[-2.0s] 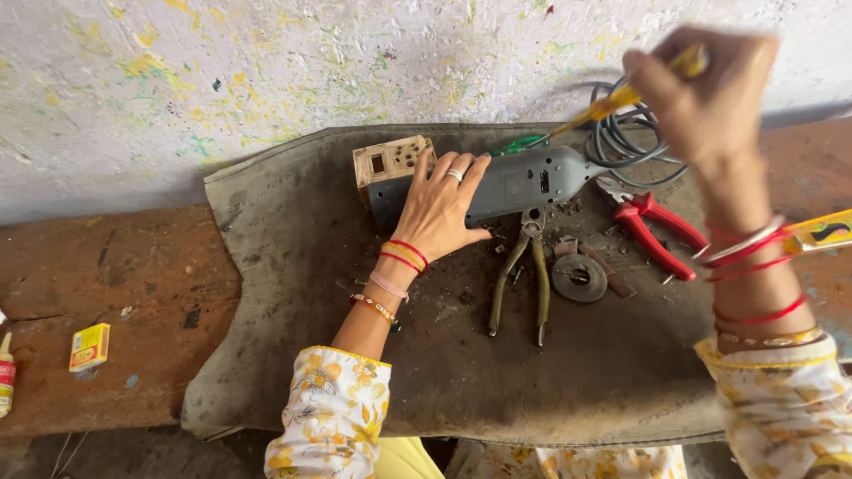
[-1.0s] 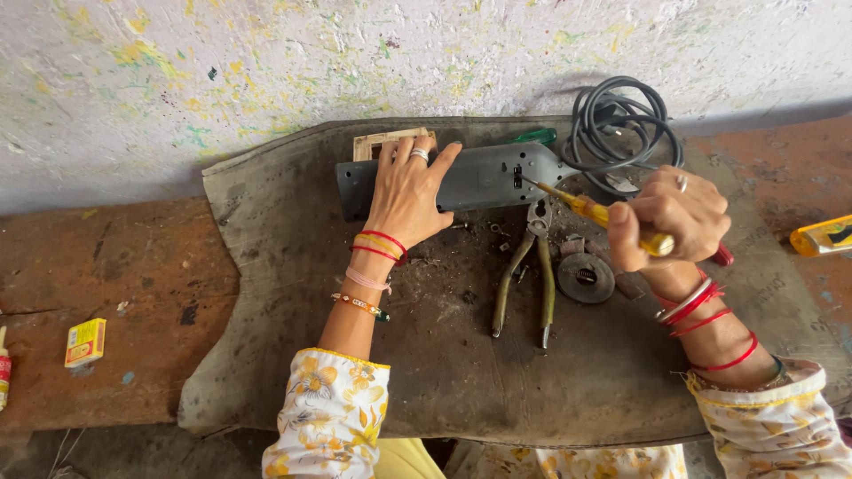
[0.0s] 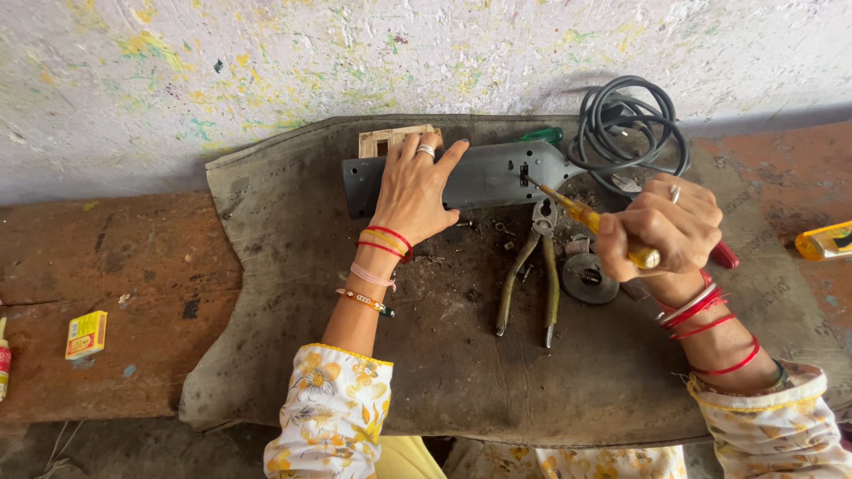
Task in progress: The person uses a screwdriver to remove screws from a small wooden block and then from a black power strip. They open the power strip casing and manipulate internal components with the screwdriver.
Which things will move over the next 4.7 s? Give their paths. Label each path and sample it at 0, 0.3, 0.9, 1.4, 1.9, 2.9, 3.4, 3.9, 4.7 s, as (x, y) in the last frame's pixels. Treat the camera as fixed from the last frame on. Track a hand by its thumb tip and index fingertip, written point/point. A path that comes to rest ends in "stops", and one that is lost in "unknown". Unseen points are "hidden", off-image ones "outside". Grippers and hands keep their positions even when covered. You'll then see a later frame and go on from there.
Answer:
yellow-handled screwdriver: (594, 221) (590, 185) (566, 160) (547, 142) (550, 137) (573, 139) (577, 134) (546, 145) (566, 123)
left hand: (455, 211)/(462, 142) (469, 213)/(463, 143) stops
right hand: (614, 209)/(626, 229) (608, 148)/(642, 151) (564, 102)/(539, 154) (594, 49)/(597, 101) (535, 105)/(573, 108) (569, 134)/(584, 116) (584, 125)/(580, 116) (523, 43)/(531, 75) (625, 11)/(608, 84)

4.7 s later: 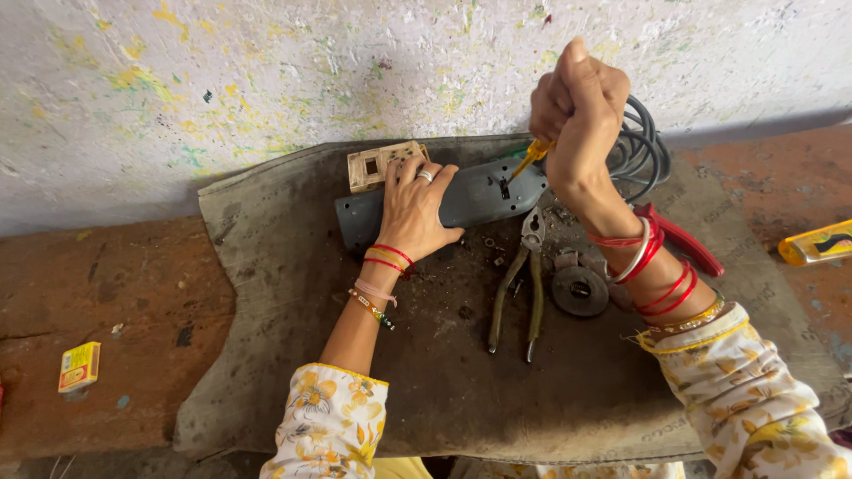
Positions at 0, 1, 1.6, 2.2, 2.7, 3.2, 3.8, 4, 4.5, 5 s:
yellow-handled screwdriver: (538, 148) (515, 173) (538, 170) (569, 195) (545, 214) stops
green-handled screwdriver: (518, 154) (518, 154) (518, 154) (518, 154) (518, 154) (515, 155) (544, 87) (543, 88) (508, 119) (508, 155)
black power strip with cord: (446, 204) (447, 204) (448, 203) (447, 202) (443, 201) (436, 200) (433, 203) (434, 202) (429, 208) (429, 208)
dark grey power strip back cover: (447, 200) (448, 200) (449, 199) (449, 198) (444, 197) (437, 196) (434, 199) (435, 198) (429, 205) (429, 205)
left hand: (460, 232)/(451, 171) (459, 233)/(450, 172) (459, 232)/(450, 173) (458, 233)/(451, 172) (459, 232)/(448, 169) (457, 233)/(446, 171) (454, 232)/(443, 170) (453, 231)/(442, 169) (469, 190)/(450, 148) (478, 186)/(493, 199)
right hand: (585, 47)/(576, 110) (513, 152)/(526, 158) (561, 162)/(531, 163) (594, 191)/(572, 177) (532, 144)/(512, 142) (535, 150)/(528, 148) (612, 30)/(600, 35) (610, 32)/(598, 38) (557, 64)/(554, 72) (534, 76)/(507, 111)

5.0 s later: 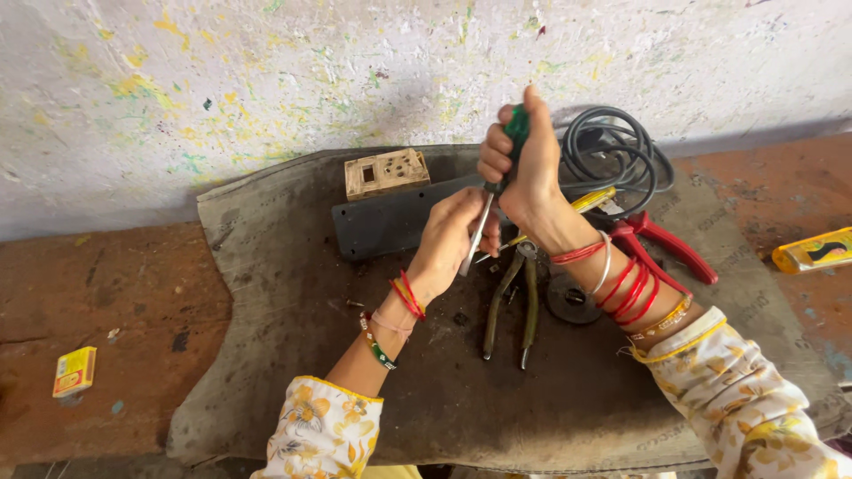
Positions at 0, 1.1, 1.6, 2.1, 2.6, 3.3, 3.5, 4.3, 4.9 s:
green-handled screwdriver: (498, 180) (492, 186) (503, 152) (478, 166) (441, 211) (409, 215) (392, 198) (403, 210) (544, 139)
left hand: (477, 197)/(492, 209) (488, 204)/(491, 226) (494, 188)/(507, 206) (483, 190)/(493, 216) (413, 162)/(441, 168) (393, 158)/(403, 181) (380, 152)/(393, 183) (386, 152)/(388, 183) (396, 173)/(394, 161)
right hand: (534, 88)/(507, 123) (528, 89)/(525, 129) (551, 98)/(509, 128) (515, 98)/(486, 132) (427, 184)/(428, 161) (435, 216)/(429, 239) (420, 220)/(421, 244) (419, 226)/(426, 250) (552, 139)/(557, 137)

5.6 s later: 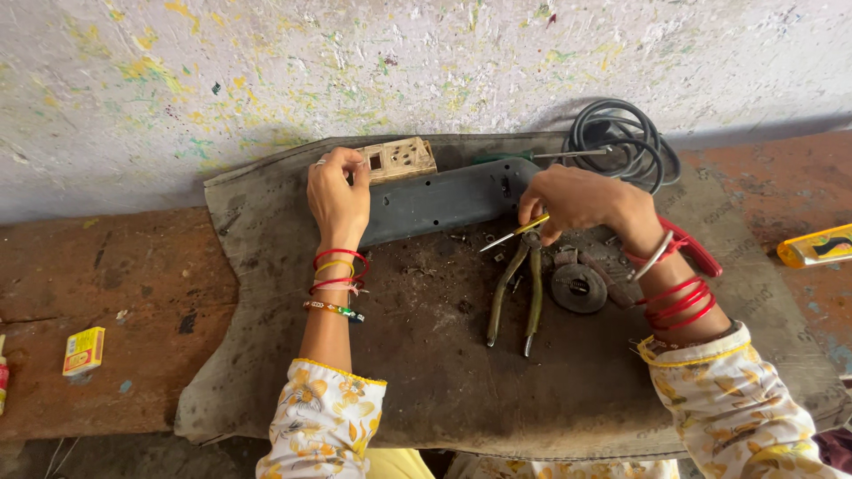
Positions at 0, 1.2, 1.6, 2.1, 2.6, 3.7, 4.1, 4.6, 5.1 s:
yellow-handled screwdriver: (538, 222) (574, 115) (611, 111) (610, 127) (625, 133) (616, 158) (660, 147) (572, 182) (565, 191)
left hand: (365, 164)/(360, 162) (347, 175)/(334, 204) (359, 161)/(347, 164) (363, 171)/(346, 152) (353, 185)/(341, 161) (372, 154)/(356, 149) (497, 226)/(483, 175) (474, 224)/(483, 173) (472, 224)/(482, 174)
right hand: (544, 240)/(521, 219) (586, 79)/(591, 65) (580, 81)/(567, 92) (570, 92)/(561, 98) (564, 101)/(559, 104) (547, 136)/(549, 123) (573, 146)/(573, 148) (525, 188)/(535, 184) (521, 186)/(534, 183)

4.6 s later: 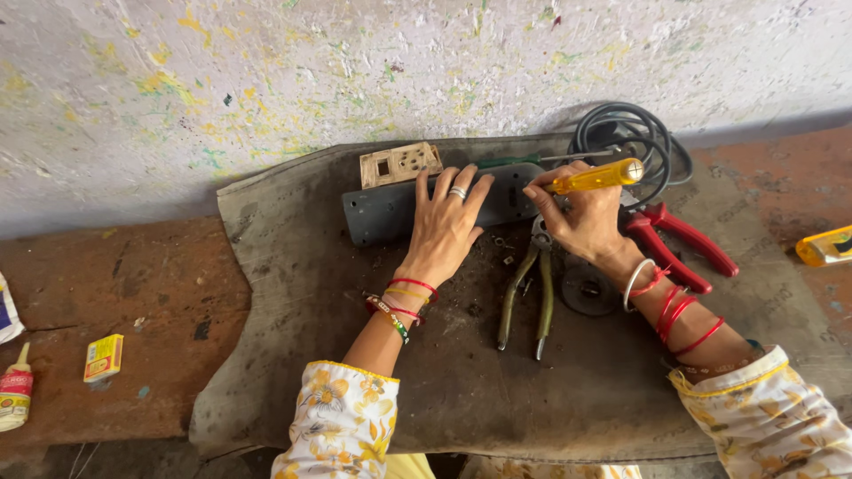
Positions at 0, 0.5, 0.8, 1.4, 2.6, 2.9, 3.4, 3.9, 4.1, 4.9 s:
yellow-handled screwdriver: (575, 181) (574, 183) (567, 182) (557, 180) (557, 168) (547, 181) (555, 174) (559, 170) (555, 175) (651, 117)
right hand: (529, 190)/(539, 186) (525, 188)/(538, 185) (522, 188)/(536, 184) (517, 186)/(533, 186) (523, 186)/(533, 166) (522, 191)/(527, 181) (522, 187)/(528, 181) (523, 187)/(526, 178) (524, 191)/(525, 181) (602, 136)/(613, 120)

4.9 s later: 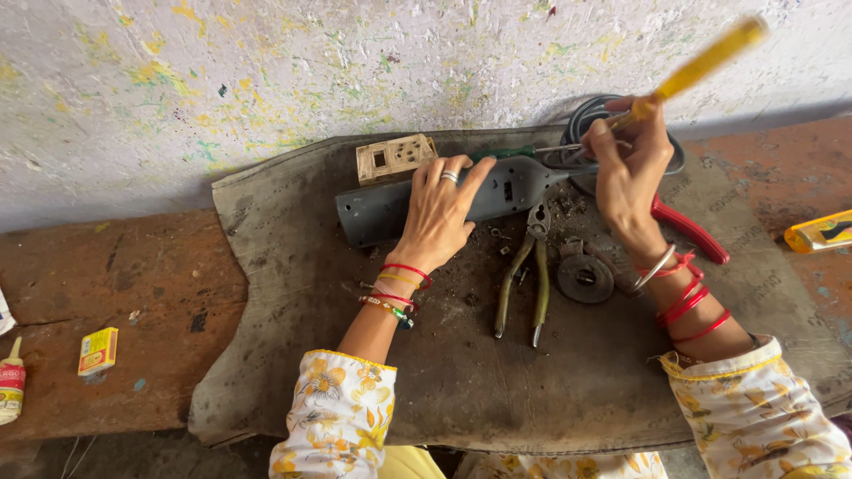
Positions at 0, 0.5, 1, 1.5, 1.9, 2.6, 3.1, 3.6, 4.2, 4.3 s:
yellow-handled screwdriver: (652, 102) (549, 145) (572, 130) (648, 122) (641, 114) (632, 126) (633, 121) (660, 113) (591, 125) (545, 165)
black power strip with cord: (446, 198) (444, 193) (442, 180) (435, 192) (435, 192) (441, 201) (438, 184) (450, 181) (460, 185) (457, 184)
dark grey power strip back cover: (446, 201) (448, 216) (452, 222) (449, 253) (446, 257) (457, 256) stops
left hand: (471, 222)/(489, 158) (469, 187)/(482, 157) (473, 201)/(479, 195) (519, 251)/(511, 254) (520, 252)/(506, 250) (347, 180)/(328, 208) (343, 152)/(333, 178) (348, 151)/(346, 184) (362, 152)/(357, 184) (361, 151)/(357, 184)
right hand: (602, 122)/(613, 106) (560, 153)/(562, 145) (570, 138)/(572, 147) (617, 123)/(600, 129) (613, 126)/(600, 135) (596, 122)/(576, 134) (602, 118)/(579, 138) (638, 105)/(599, 131) (573, 139)/(570, 147) (534, 184)/(539, 179)

